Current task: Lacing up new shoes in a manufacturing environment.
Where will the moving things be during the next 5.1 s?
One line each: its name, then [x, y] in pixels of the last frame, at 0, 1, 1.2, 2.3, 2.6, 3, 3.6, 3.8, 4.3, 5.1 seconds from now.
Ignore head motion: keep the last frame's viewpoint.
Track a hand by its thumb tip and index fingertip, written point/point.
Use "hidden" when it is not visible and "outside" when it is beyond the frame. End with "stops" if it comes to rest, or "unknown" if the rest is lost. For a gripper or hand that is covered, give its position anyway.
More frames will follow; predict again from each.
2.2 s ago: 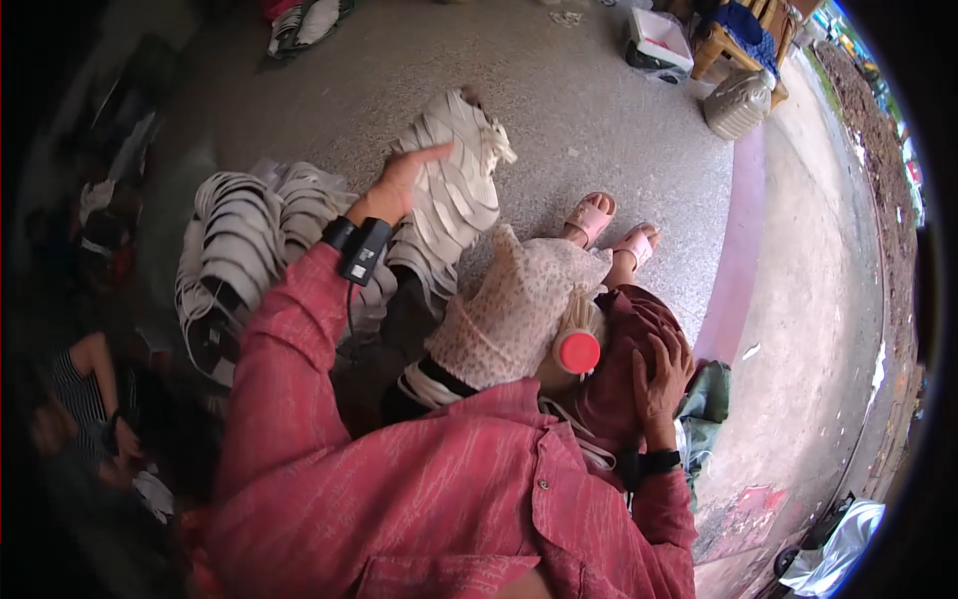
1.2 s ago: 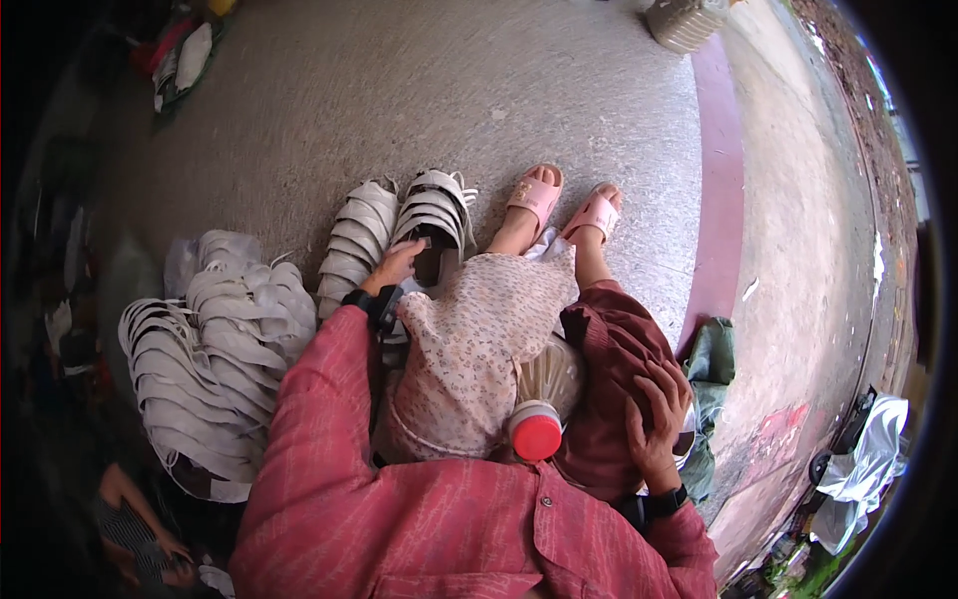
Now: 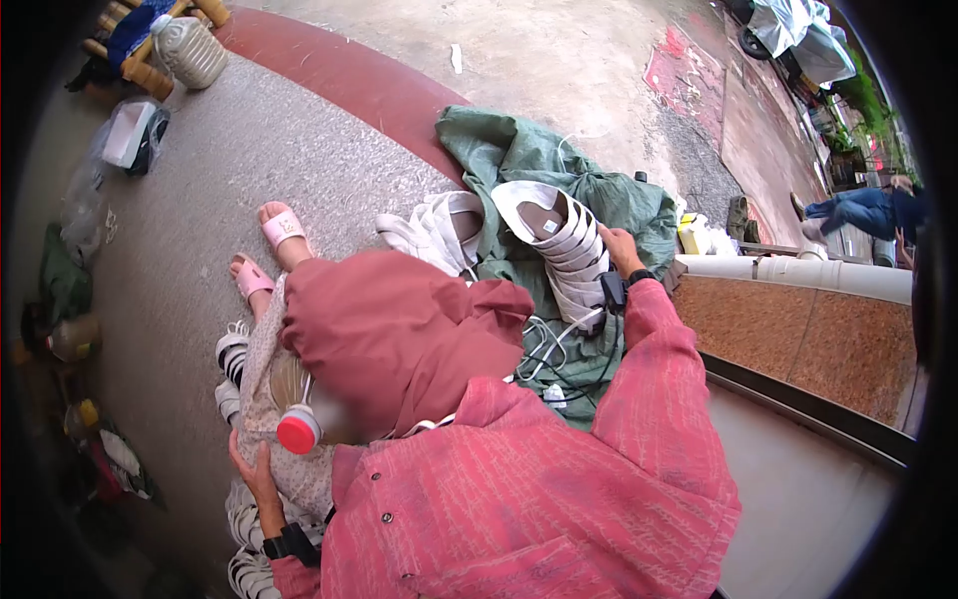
stack of white shoe uppers: [561, 252] [541, 253] [536, 251] [242, 491] [307, 434] [312, 421] [311, 423] [307, 442] [324, 427] [319, 419]
left hand: [262, 445]/[235, 429] [264, 446]/[241, 431] [265, 453]/[241, 437] [187, 488]/[186, 429] [261, 430]/[234, 410] [299, 442]/[251, 429] [320, 446]/[299, 417] [265, 458]/[241, 432] [275, 417]/[240, 394] [277, 400]/[237, 388]
right hand: [598, 226]/[603, 237] [558, 249]/[582, 236] [571, 250]/[579, 235] [241, 423]/[189, 426] [317, 388]/[274, 371] [258, 372]/[246, 356] [264, 385]/[231, 372] [277, 404]/[240, 395] [266, 414]/[252, 400] [259, 398]/[250, 381]

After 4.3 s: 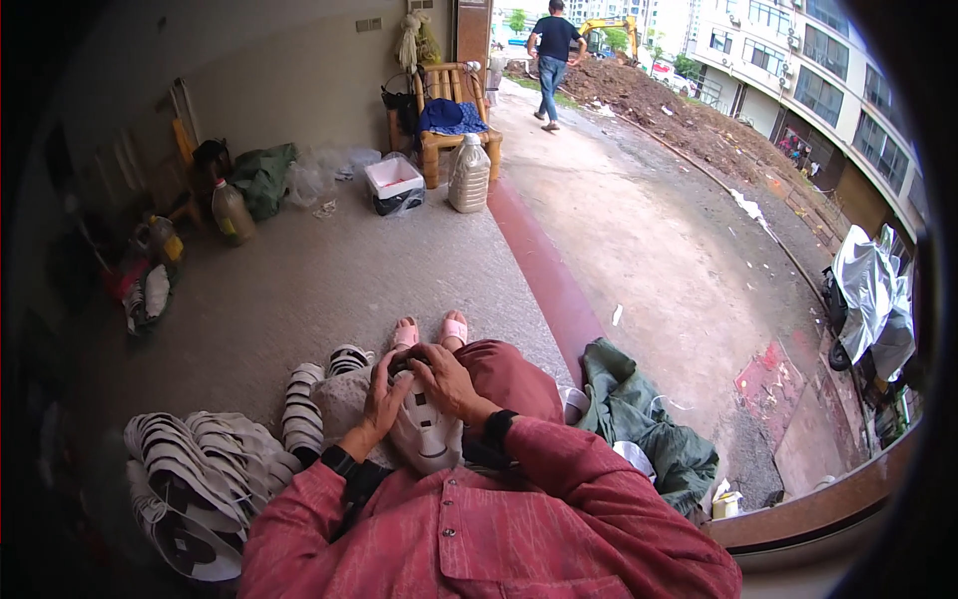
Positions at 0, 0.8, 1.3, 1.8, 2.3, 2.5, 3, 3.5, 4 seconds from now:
stack of white shoe uppers: [425, 416] [422, 413] [434, 359] [424, 411] [428, 405] [426, 411] [425, 400] [423, 410] [423, 411]
left hand: [407, 378]/[392, 352] [414, 375]/[388, 350] [423, 394]/[431, 356] [432, 403]/[435, 367] [441, 402]/[442, 364] [437, 402]/[439, 366] [438, 402]/[438, 367] [446, 400]/[445, 365] [443, 406]/[441, 372]
right hand: [414, 365]/[410, 355] [416, 357]/[417, 348] [633, 339]/[624, 331] [641, 374]/[628, 366] [641, 407]/[619, 401] [638, 426]/[616, 425] [559, 489]/[518, 494] [524, 558]/[508, 538] [496, 442]/[491, 432]

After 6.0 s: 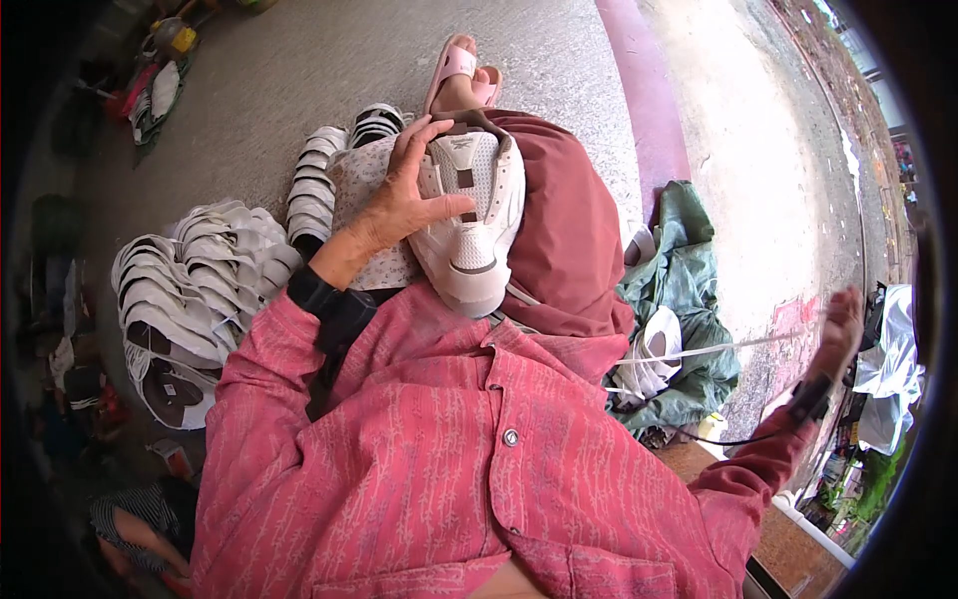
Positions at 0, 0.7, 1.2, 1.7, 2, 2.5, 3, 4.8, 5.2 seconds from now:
flat white shoelace: [718, 347] [448, 250] [546, 223] [508, 304] [465, 305] stops
left hand: [467, 209]/[446, 124] [287, 65]/[302, 100] [151, 229]/[156, 212] [189, 257]/[193, 255] [270, 183]/[289, 181] [455, 225]/[452, 210] [456, 224]/[451, 212] [457, 219]/[444, 215] [458, 219]/[444, 217]
right hand: [845, 297]/[841, 287] [554, 357]/[507, 351] [804, 269]/[802, 276] [786, 310]/[784, 301] [628, 195]/[622, 190] [493, 234]/[493, 223] stops

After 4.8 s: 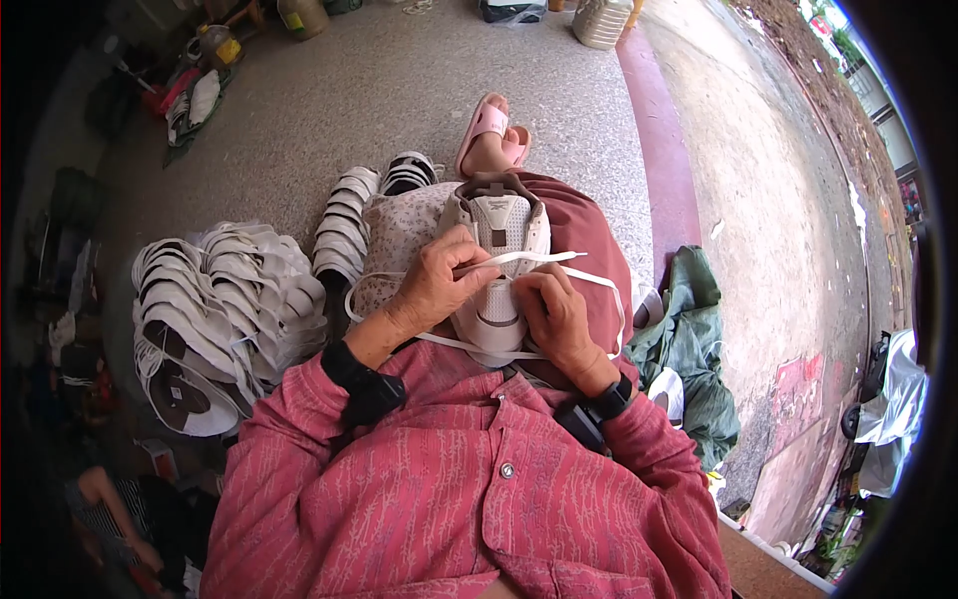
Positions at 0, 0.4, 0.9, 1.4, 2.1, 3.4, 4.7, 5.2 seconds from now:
flat white shoelace: [488, 352] [488, 351] [489, 353] [489, 352] [483, 255] [507, 274] [531, 279] [510, 291]
left hand: [494, 273]/[482, 268] [494, 273]/[482, 270] [489, 266]/[483, 263] [471, 244]/[479, 257] [446, 266]/[442, 261] [251, 268]/[254, 270] [494, 263]/[507, 242] [507, 289]/[511, 256]
right hand: [522, 294]/[522, 284] [522, 293]/[524, 282] [518, 289]/[513, 276] [517, 288]/[508, 273] [527, 296]/[525, 278] [810, 329]/[810, 325] [572, 257]/[570, 228] [522, 297]/[525, 293]

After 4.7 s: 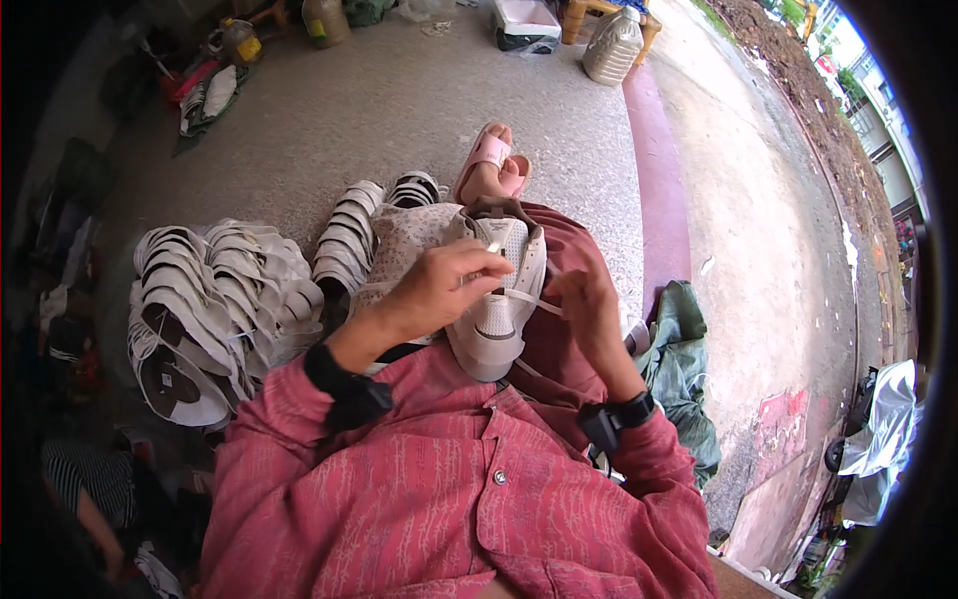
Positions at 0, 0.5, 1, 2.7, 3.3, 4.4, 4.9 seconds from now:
flat white shoelace: [527, 298] [506, 308] [506, 314] [499, 281] [510, 278] [390, 313] [371, 300]
left hand: [495, 279]/[508, 261] [504, 306]/[510, 275] [494, 307]/[506, 285] [484, 236]/[481, 235] [509, 324]/[511, 258] [158, 241]/[151, 220] [63, 318]/[64, 299]
right hand: [566, 280]/[566, 253] [516, 315]/[519, 312] [521, 318]/[522, 316] [514, 303]/[524, 287] [505, 291]/[500, 283] [497, 338]/[474, 322] [498, 305]/[493, 293]

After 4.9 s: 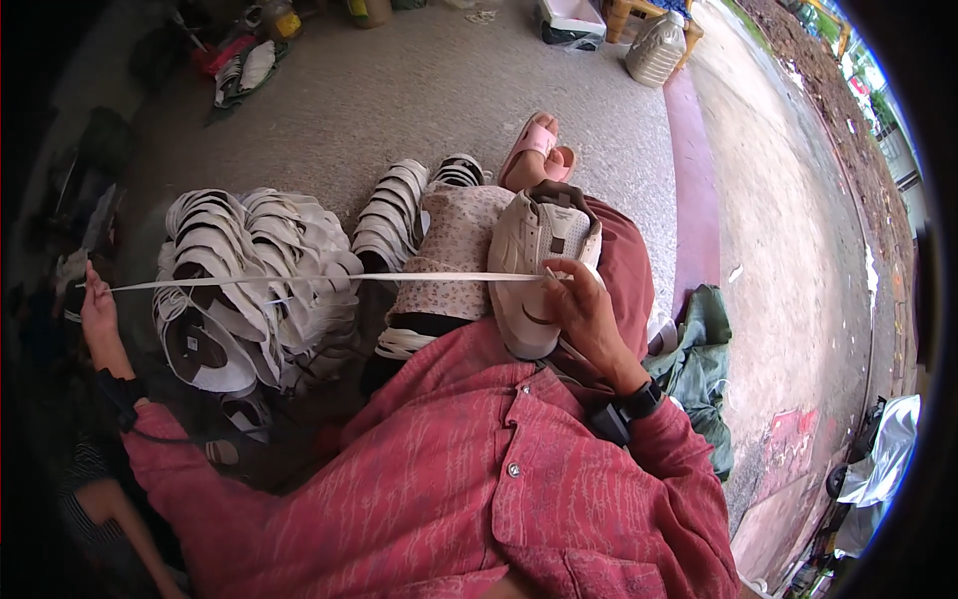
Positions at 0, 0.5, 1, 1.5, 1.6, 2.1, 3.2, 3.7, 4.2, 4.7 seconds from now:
stack of white shoe uppers: [542, 270] [540, 269] [544, 267] [544, 269] [544, 270] [545, 265] [541, 278] [550, 277] [548, 276] [549, 292]
flat white shoelace: [419, 277] [478, 297] [527, 290] [528, 291] [528, 291] [538, 287] [571, 307] [587, 260] [563, 281] [561, 287]
left hand: [88, 278]/[91, 259] [354, 213]/[363, 214] [523, 283]/[512, 279] [521, 277]/[509, 278] [522, 279]/[511, 280] [532, 263]/[523, 265] [536, 278]/[537, 263] [550, 267]/[548, 245] [549, 217]/[563, 222] [548, 232]/[562, 235]
right hand: [548, 291]/[543, 279] [542, 295]/[542, 286] [546, 298]/[543, 285] [542, 297]/[543, 284] [542, 298]/[543, 284] [544, 293]/[544, 282] [546, 273]/[542, 265] [626, 209]/[617, 209] [572, 205]/[564, 203] [558, 206]/[552, 205]

